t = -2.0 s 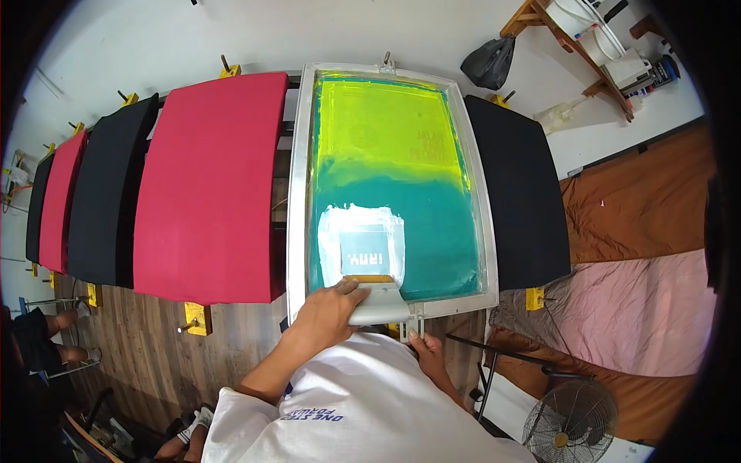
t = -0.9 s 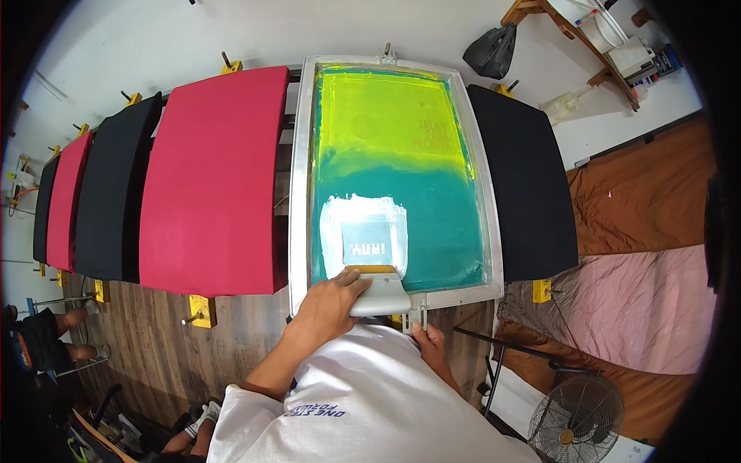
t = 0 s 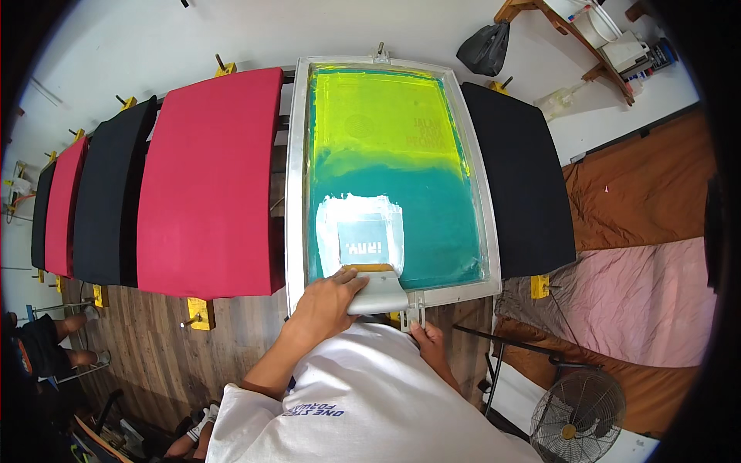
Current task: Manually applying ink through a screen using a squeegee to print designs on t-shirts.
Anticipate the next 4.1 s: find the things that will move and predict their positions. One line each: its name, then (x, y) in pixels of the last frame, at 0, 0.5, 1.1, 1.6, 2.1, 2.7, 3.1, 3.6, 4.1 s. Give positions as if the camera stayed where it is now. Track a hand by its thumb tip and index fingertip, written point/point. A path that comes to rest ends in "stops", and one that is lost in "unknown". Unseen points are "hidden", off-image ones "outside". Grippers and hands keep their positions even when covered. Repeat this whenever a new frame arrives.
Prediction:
metal-handled squeegee: (374, 289) (374, 289) (375, 286) (371, 284) (367, 237) (359, 249) (347, 247) (366, 238) (358, 256)
left hand: (347, 315)/(364, 278) (350, 312)/(363, 277) (348, 307)/(362, 274) (354, 293)/(367, 271) (344, 247)/(359, 228) (337, 260)/(350, 241) (331, 262)/(336, 247) (354, 250)/(372, 227) (332, 266)/(353, 239)
right hand: (412, 324)/(408, 333) (413, 321)/(406, 331) (416, 320)/(410, 327) (387, 295)/(377, 272) (386, 241)/(375, 229) (382, 252)/(366, 239) (372, 248)/(360, 240) (391, 243)/(386, 235) (379, 260)/(366, 243)

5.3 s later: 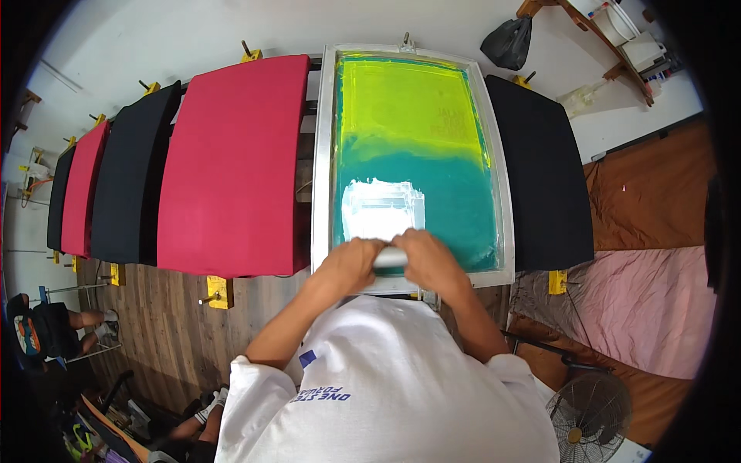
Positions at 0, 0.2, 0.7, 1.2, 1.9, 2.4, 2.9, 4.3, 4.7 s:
metal-handled squeegee: (390, 257) (390, 211) (390, 271) (386, 207) (389, 263) (386, 222) (387, 245) (390, 273) (389, 271)
left hand: (366, 267)/(385, 247) (367, 222)/(381, 210) (370, 281)/(387, 258) (363, 217)/(379, 202) (366, 276)/(384, 250) (364, 232)/(381, 214) (362, 258)/(380, 236) (368, 296)/(387, 263) (374, 305)/(386, 266)
right hand: (412, 261)/(398, 248) (409, 220)/(399, 208) (411, 275)/(399, 258) (407, 214)/(394, 202) (409, 271)/(397, 252) (407, 228)/(395, 214) (409, 249)/(396, 238) (406, 287)/(396, 264) (402, 299)/(397, 264)

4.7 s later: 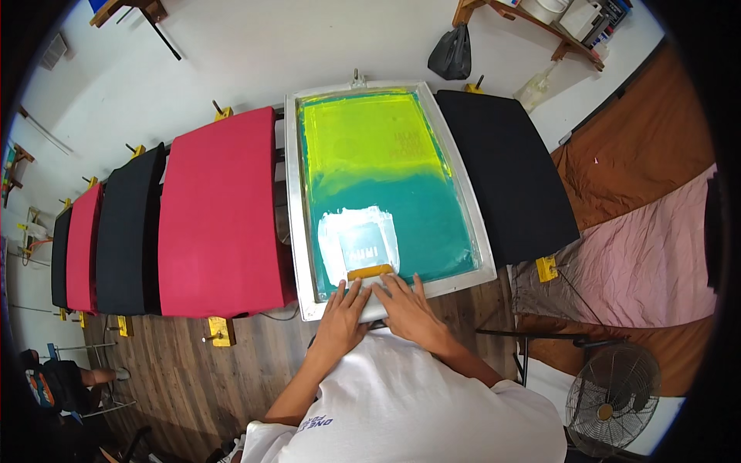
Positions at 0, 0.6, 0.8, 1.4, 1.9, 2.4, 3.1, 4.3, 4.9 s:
aluminum printing screen with green and yellow mesh: (382, 188) (379, 181) (376, 181) (372, 181) (373, 183) (375, 182) (376, 184) (372, 177) (324, 191)
metal-handled squeegee: (373, 291) (349, 291) stops
left hand: (364, 324)/(368, 286) (296, 274)/(293, 271) (291, 275)/(282, 273) (295, 277)/(293, 296) (294, 275)/(290, 290) (294, 270)/(291, 295) (293, 272)/(288, 297) (262, 264)/(276, 281) (198, 254)/(214, 276)
right hand: (390, 314)/(379, 282) (470, 266)/(483, 242) (465, 259)/(477, 251) (471, 239)/(475, 246) (472, 239)/(476, 247) (474, 235)/(476, 242) (475, 236)/(478, 244) (497, 238)/(485, 254) (437, 285)/(433, 299)

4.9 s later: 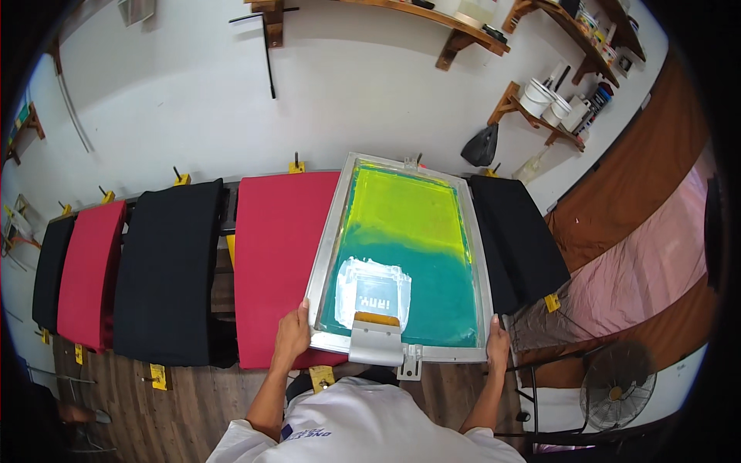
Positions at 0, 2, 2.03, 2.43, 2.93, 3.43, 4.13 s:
aluminum printing screen with green and yellow mesh: (406, 251) (310, 250) (310, 251) (310, 251) (313, 257) (310, 262) (312, 263)
left hand: (304, 300)/(305, 323) (216, 340)/(232, 352) (217, 341)/(233, 353) (222, 340)/(234, 352) stops
right hand: (496, 317)/(486, 331) (427, 293)/(415, 303) (426, 294)/(415, 304) (420, 297)/(409, 305) (416, 304)/(408, 316) (408, 309)/(407, 317) (374, 327)/(382, 307)

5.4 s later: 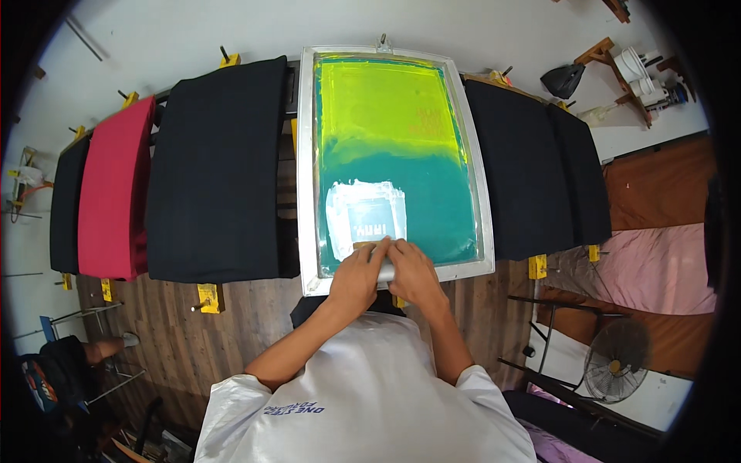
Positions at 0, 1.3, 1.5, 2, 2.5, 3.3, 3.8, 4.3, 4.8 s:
metal-handled squeegee: (381, 265) (382, 239) (380, 225) (378, 243) (364, 265) (393, 267) (386, 217) (391, 243) (384, 262)
left hand: (369, 279)/(384, 243) (360, 247)/(371, 234) (358, 237)/(369, 215) (356, 254)/(369, 233) (344, 278)/(356, 251) (375, 277)/(383, 254) (366, 228)/(376, 213) (371, 253)/(378, 241) (368, 279)/(377, 253)
right hand: (397, 277)/(389, 254) (396, 246)/(382, 227) (394, 233)/(381, 215) (395, 249)/(381, 232) (383, 267)/(370, 255) (408, 275)/(394, 251) (400, 223)/(386, 206) (406, 246)/(389, 230) (404, 275)/(387, 250)

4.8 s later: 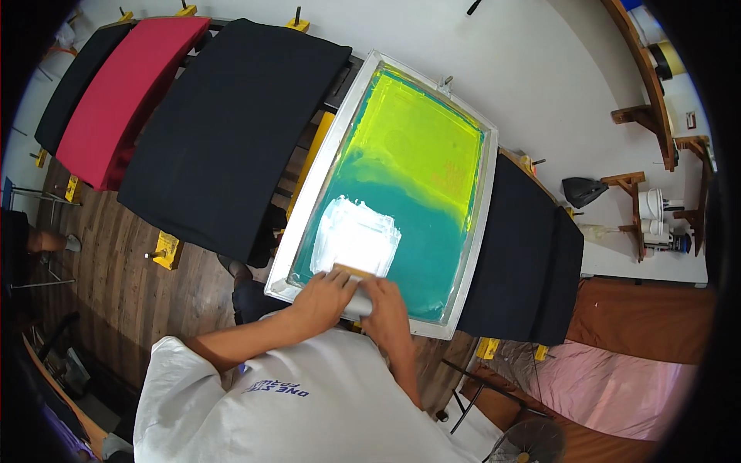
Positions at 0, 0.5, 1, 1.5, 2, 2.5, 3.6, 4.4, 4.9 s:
metal-handled squeegee: (357, 293) (372, 245) (349, 292) (346, 281) (350, 243) (344, 265) (345, 271) (339, 289) (349, 249)
left hand: (334, 303)/(353, 282) (348, 248)/(366, 235) (329, 291)/(353, 275) (321, 290)/(349, 270) (334, 251)/(358, 233) (329, 272)/(352, 255) (320, 278)/(348, 259) (316, 294)/(343, 274) (332, 253)/(355, 238)
right hand: (369, 312)/(364, 283) (382, 256)/(378, 235) (366, 302)/(361, 280) (360, 292)/(359, 275) (363, 255)/(363, 238) (359, 277)/(356, 261) (359, 285)/(358, 265) (355, 300)/(353, 280) (369, 261)/(365, 244)

